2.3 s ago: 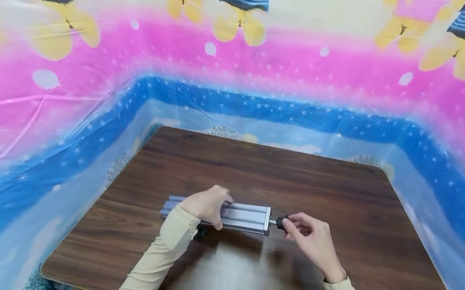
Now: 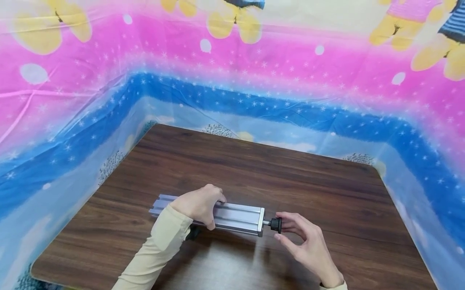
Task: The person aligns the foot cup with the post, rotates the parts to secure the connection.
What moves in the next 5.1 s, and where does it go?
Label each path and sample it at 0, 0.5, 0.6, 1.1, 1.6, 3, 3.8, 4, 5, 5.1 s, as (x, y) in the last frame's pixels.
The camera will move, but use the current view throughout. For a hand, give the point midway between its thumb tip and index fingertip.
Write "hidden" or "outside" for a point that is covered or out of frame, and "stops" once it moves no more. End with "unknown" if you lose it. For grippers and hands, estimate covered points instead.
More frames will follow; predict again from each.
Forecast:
right hand: (270, 221) (270, 220) (270, 220) (270, 219) (269, 217) stops

